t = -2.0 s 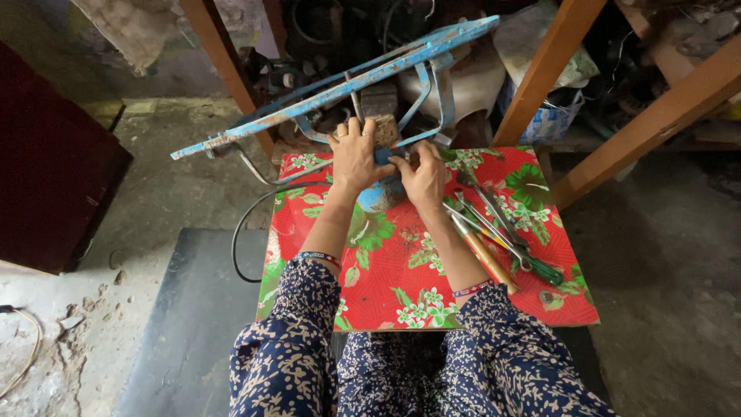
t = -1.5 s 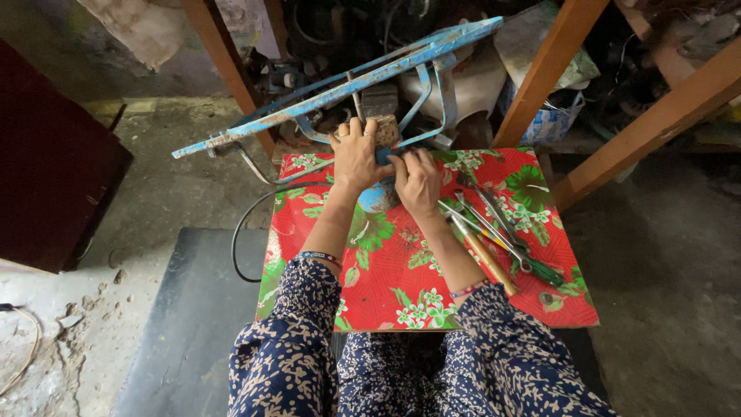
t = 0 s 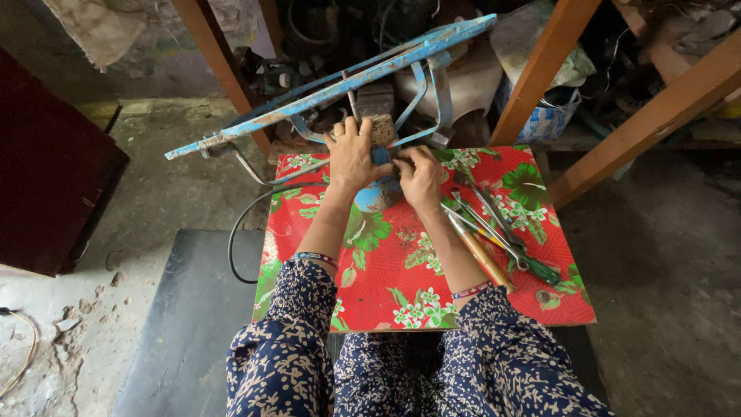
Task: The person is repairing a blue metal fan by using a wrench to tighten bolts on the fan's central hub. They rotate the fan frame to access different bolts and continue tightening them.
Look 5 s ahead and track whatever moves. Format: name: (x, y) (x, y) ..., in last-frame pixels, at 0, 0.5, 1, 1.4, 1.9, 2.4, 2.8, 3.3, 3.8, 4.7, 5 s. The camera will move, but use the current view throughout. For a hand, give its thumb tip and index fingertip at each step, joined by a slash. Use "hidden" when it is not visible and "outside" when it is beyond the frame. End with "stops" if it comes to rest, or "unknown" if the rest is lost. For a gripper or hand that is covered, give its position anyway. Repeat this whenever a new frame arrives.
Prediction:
left hand: (391, 169)/(366, 123) (387, 168)/(365, 123) (388, 165)/(367, 122) (388, 168)/(366, 121) (387, 165)/(364, 121) (387, 162)/(364, 119) (393, 149)/(366, 123) (413, 142)/(370, 112) (402, 142)/(377, 116) stops

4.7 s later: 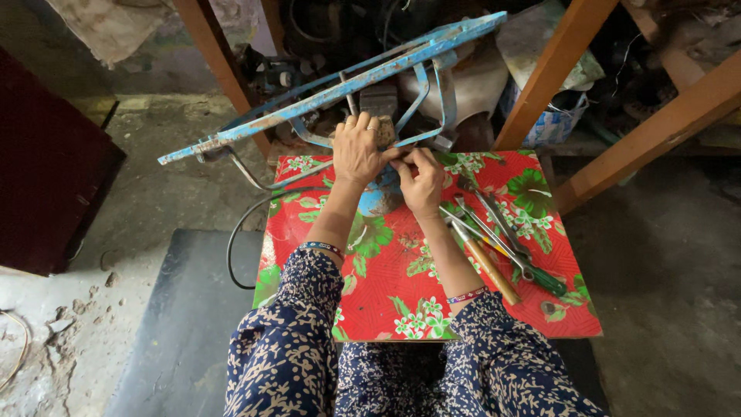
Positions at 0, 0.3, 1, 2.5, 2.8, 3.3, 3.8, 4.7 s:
left hand: (400, 152)/(376, 127) (404, 149)/(377, 129) (405, 149)/(395, 130) (392, 152)/(382, 149) (394, 153)/(381, 150) (396, 152)/(384, 149) (393, 150)/(378, 150) (395, 152)/(384, 145)

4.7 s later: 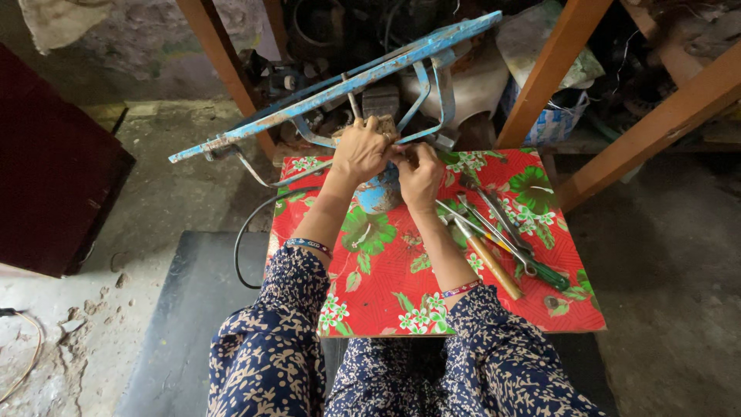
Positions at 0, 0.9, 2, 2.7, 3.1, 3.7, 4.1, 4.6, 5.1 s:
left hand: (397, 149)/(386, 142) (405, 150)/(391, 140) (399, 142)/(394, 134) (399, 143)/(398, 133) (400, 143)/(394, 136) (396, 142)/(384, 137) (397, 142)/(389, 133) (398, 140)/(393, 131) (399, 138)/(394, 127)
right hand: (397, 154)/(402, 151) (411, 159)/(414, 150) (410, 159)/(414, 153) (400, 151)/(407, 146) (400, 150)/(406, 147) (398, 149)/(396, 142) (399, 148)/(402, 148) (396, 151)/(398, 147) (401, 148)/(400, 143)

